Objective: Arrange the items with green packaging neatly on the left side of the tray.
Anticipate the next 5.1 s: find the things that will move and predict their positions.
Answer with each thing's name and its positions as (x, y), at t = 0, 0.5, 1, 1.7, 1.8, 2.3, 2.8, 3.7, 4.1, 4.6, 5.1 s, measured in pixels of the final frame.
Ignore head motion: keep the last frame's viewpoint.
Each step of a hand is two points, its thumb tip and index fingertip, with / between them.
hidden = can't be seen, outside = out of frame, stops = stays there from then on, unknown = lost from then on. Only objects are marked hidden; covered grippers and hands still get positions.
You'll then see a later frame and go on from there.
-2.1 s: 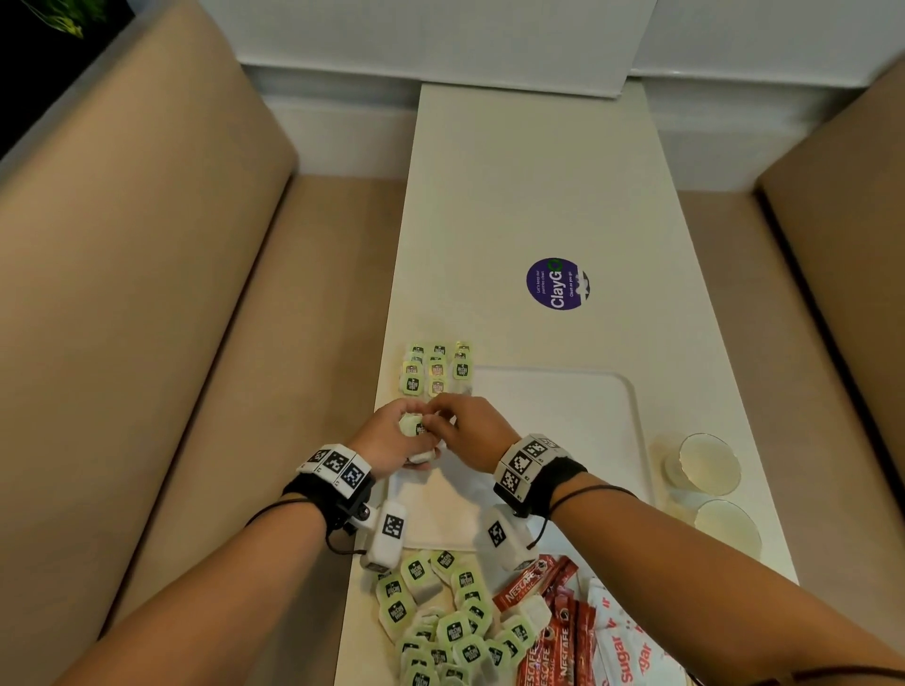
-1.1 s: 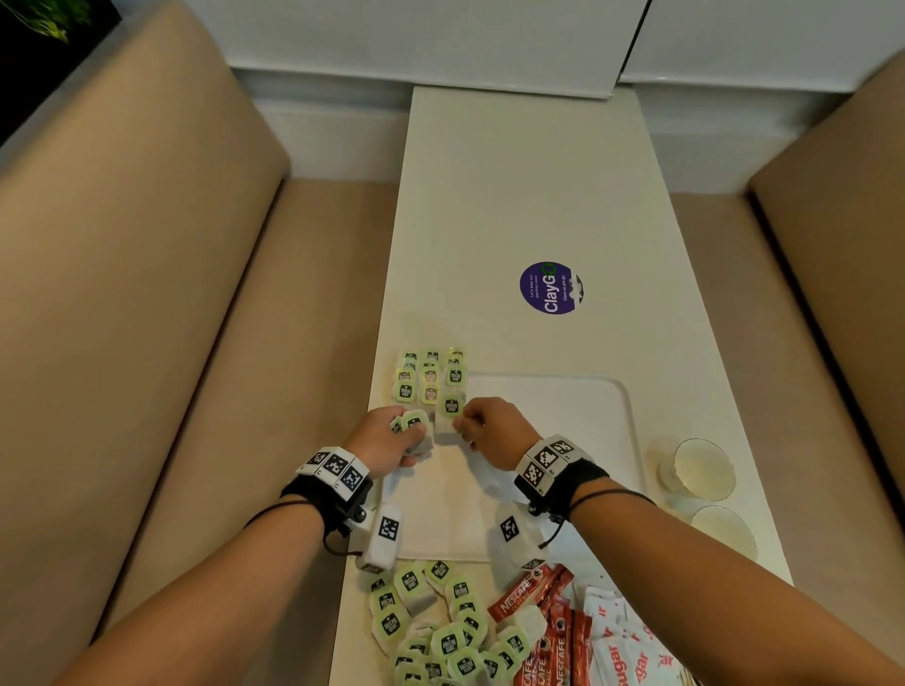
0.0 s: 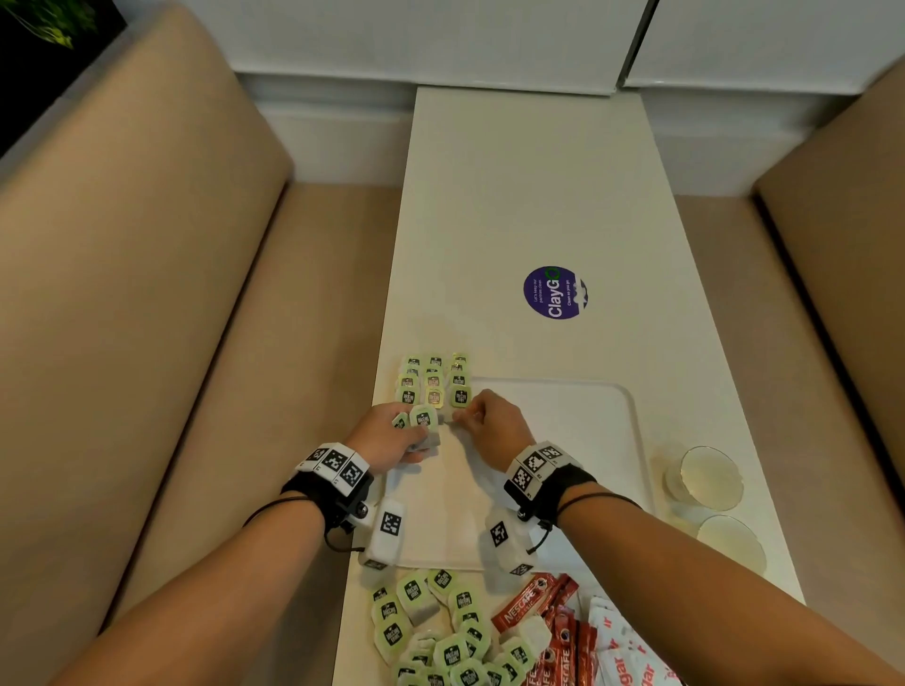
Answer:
green-tagged tea bag: (424, 420) (420, 411) (407, 411) stops
green-tagged tea bag: (400, 421) (381, 418) (354, 427) (394, 420) (399, 419) (432, 411) stops
left hand: (425, 430)/(431, 419) (396, 435)/(398, 415) (358, 430)/(370, 437) (404, 422)/(402, 424) (410, 421)/(406, 424) (395, 447)/(403, 440) (388, 440)/(403, 437) (412, 556)/(395, 556) (418, 592)/(385, 603) (425, 599)/(414, 602) (438, 553)/(436, 562)
right hand: (458, 412)/(470, 419) (427, 425)/(440, 449) (405, 428)/(422, 446) (403, 443)/(414, 463) (412, 440)/(421, 460) (441, 431)/(444, 453) (441, 433)/(450, 449) (459, 577)/(463, 554) (465, 634)/(485, 604) (473, 634)/(477, 617) (467, 592)/(472, 597)

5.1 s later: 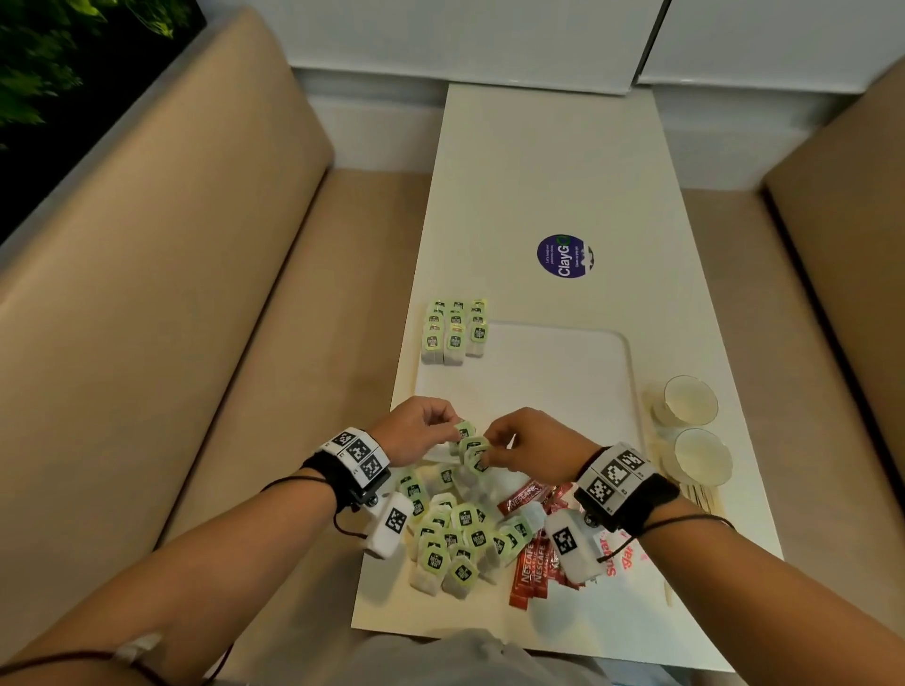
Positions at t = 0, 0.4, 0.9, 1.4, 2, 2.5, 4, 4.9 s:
green-tagged tea bag: (477, 455) (468, 411) (471, 384) (472, 349) (475, 343) stops
green-tagged tea bag: hidden hidden (437, 382) (441, 353) (438, 354) (439, 354) (430, 347) (431, 339)
green-tagged tea bag: hidden hidden (434, 376) (433, 352) (434, 353) (435, 350) (400, 351) (427, 355)
left hand: (457, 437)/(456, 438) (477, 386)/(481, 395) (460, 391)/(462, 388) (464, 357)/(458, 354) (456, 362)/(453, 359) (445, 373)/(455, 357) (404, 361)/(412, 358) (423, 357)/(425, 358)
right hand: (480, 455)/(484, 460) (475, 394)/(473, 402) (480, 367)/(469, 359) (470, 362)/(479, 377) (477, 358)/(489, 372) (478, 356)/(490, 355) (439, 361)/(447, 378) (434, 357)/(442, 374)

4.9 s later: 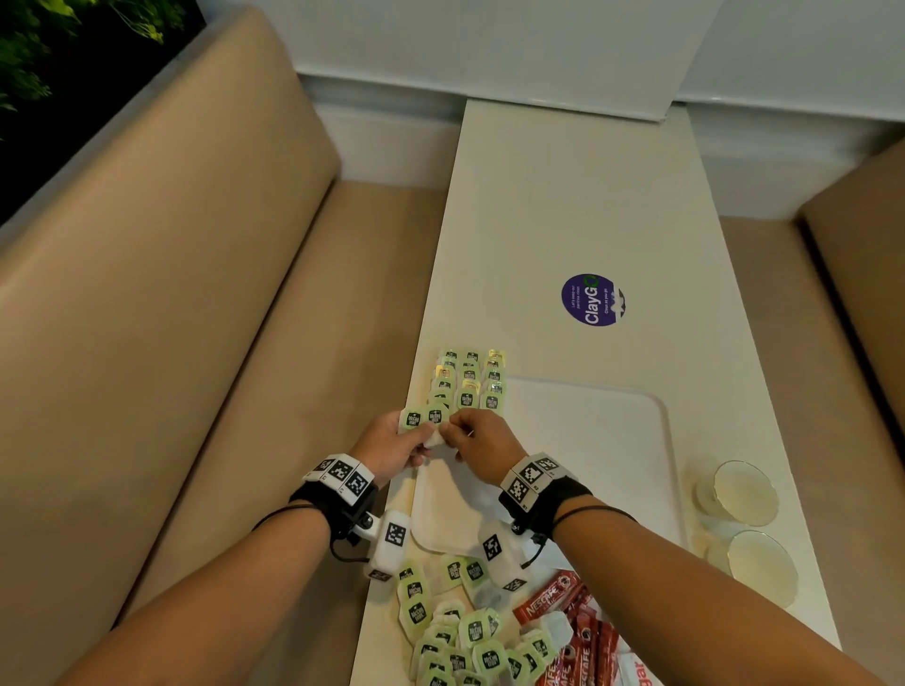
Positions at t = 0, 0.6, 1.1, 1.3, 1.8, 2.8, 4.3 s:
green-tagged tea bag: (436, 417) (468, 416) (466, 413) hidden hidden (468, 413) (468, 413)
green-tagged tea bag: (412, 420) (426, 419) (434, 420) (450, 423) (466, 418) (495, 415) (499, 431)
left hand: (431, 424)/(434, 424) (429, 427)/(438, 431) (431, 423)/(442, 434) (446, 427)/(454, 442) (451, 427)/(449, 431) (454, 437)/(460, 427) (453, 617)/(451, 603)
right hand: (443, 425)/(452, 445) (472, 433)/(476, 457) (463, 426)/(481, 448) (451, 426)/(454, 422) (462, 432)/(475, 451) (495, 428)/(510, 443) (535, 650)/(521, 620)

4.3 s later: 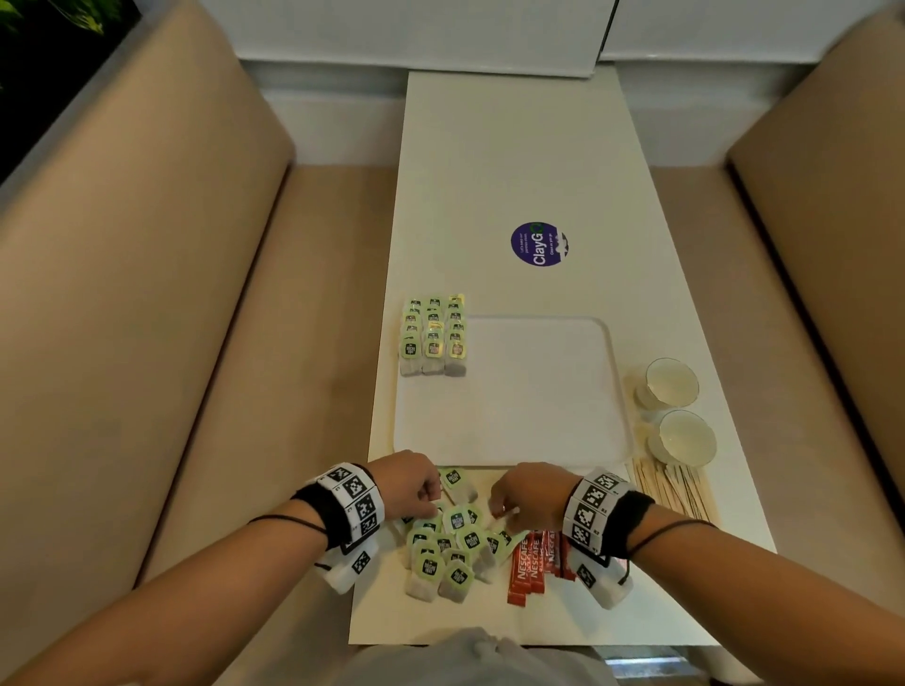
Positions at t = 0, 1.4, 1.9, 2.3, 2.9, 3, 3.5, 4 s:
green-tagged tea bag: hidden (444, 379) (444, 393) (453, 401) (435, 364) (436, 363) (419, 361) (404, 359)
green-tagged tea bag: hidden hidden hidden hidden (420, 391) (411, 380) (401, 379) (385, 369)
left hand: (437, 509)/(434, 501) (441, 356)/(449, 369) (438, 362)/(453, 366) (444, 381)/(453, 386) (421, 401)/(434, 397) (413, 394)/(426, 391) (430, 393)/(426, 388) (410, 362)/(410, 369)
right hand: (508, 526)/(495, 509) (450, 358)/(450, 358) (445, 368)/(443, 371) (451, 378)/(447, 376) (448, 350)/(434, 347) (450, 347)/(438, 349) (417, 356)/(424, 354) (422, 376)/(432, 393)

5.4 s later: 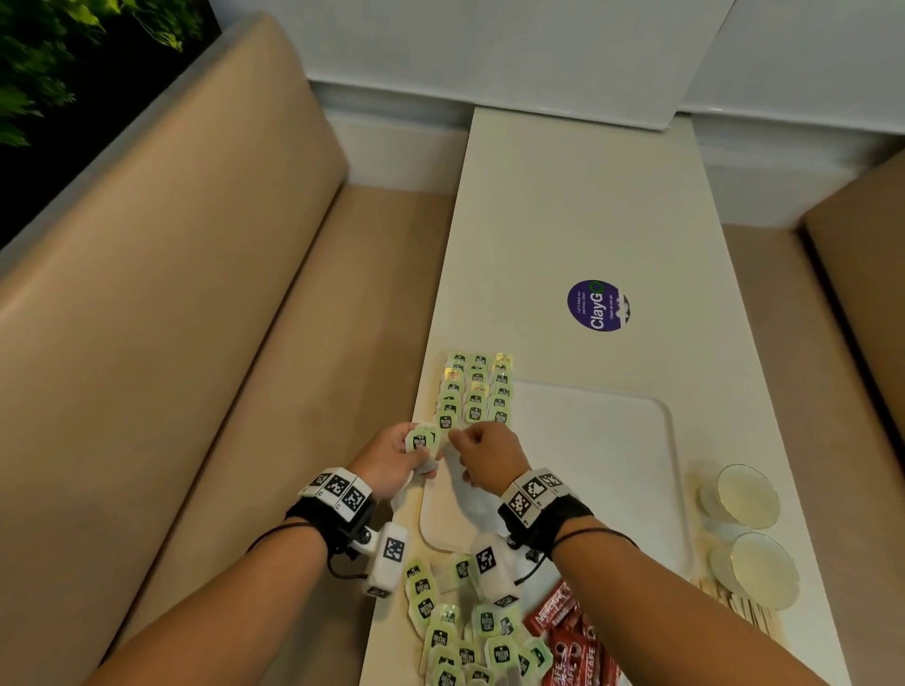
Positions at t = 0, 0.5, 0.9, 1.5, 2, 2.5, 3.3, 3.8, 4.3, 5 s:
green-tagged tea bag: (420, 441) (448, 430) (476, 425) stops
green-tagged tea bag: hidden (434, 449) (438, 455) (436, 453) (452, 442) (472, 436) (501, 428) stops
green-tagged tea bag: hidden hidden hidden hidden hidden hidden (439, 486) (455, 463) (466, 449) (445, 435)
left hand: (427, 450)/(435, 439) (450, 453)/(445, 450) (448, 464)/(448, 455) (448, 470)/(446, 469) (449, 445)/(448, 432) (459, 446)/(461, 458) (458, 417)/(457, 453) (469, 412)/(471, 445) (454, 464)/(450, 463) (427, 466)/(432, 456)
right hand: (452, 429)/(458, 459) (456, 428)/(461, 448) (477, 442)/(486, 459) (481, 444)/(481, 462) (464, 437)/(466, 451) (474, 450)/(487, 469) (481, 442)/(496, 456) (466, 460)/(470, 475) (471, 464)/(480, 482) (457, 447)/(459, 468)

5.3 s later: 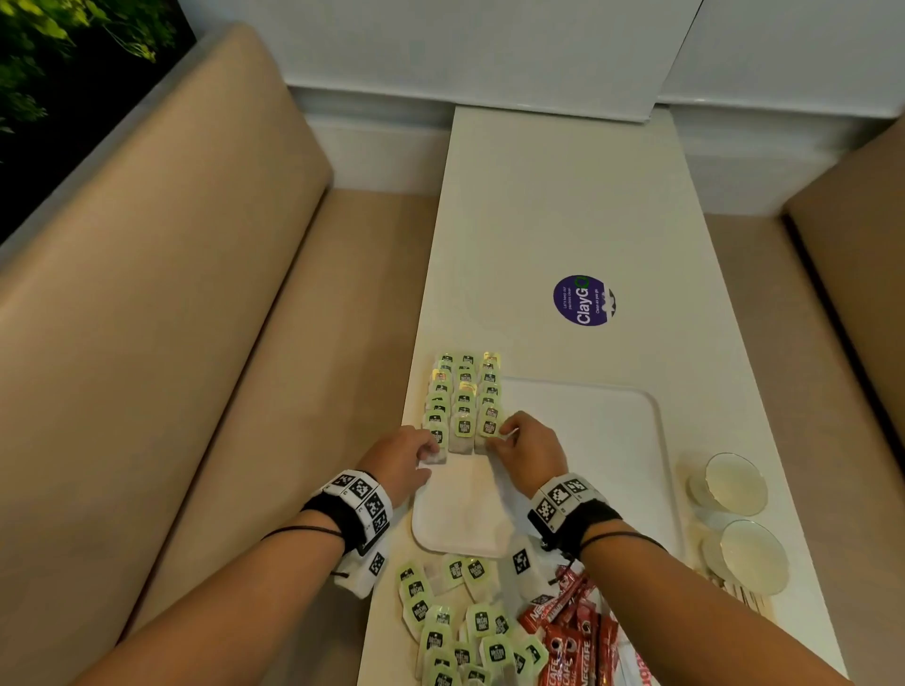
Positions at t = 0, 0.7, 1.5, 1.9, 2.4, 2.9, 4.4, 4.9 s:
green-tagged tea bag: (475, 570) (475, 570) (475, 570) (487, 573) (494, 561) (475, 541) (488, 492) (481, 488)
green-tagged tea bag: (455, 570) (455, 570) (455, 570) (460, 576) (468, 550) (458, 534) (453, 495) (444, 484)
left hand: (424, 474)/(434, 457) (428, 476)/(430, 464) (446, 586)/(432, 568) (455, 592)/(444, 563) (466, 571)/(453, 566) (489, 557)/(471, 564) (495, 506)/(496, 506) (454, 500)/(456, 497)
right hand: (489, 440)/(503, 440) (488, 440)/(504, 447) (476, 589)/(515, 582) (497, 589)/(517, 587) (501, 581)/(525, 591) (482, 573)/(502, 586) (494, 503)/(500, 496) (482, 482)/(489, 486)

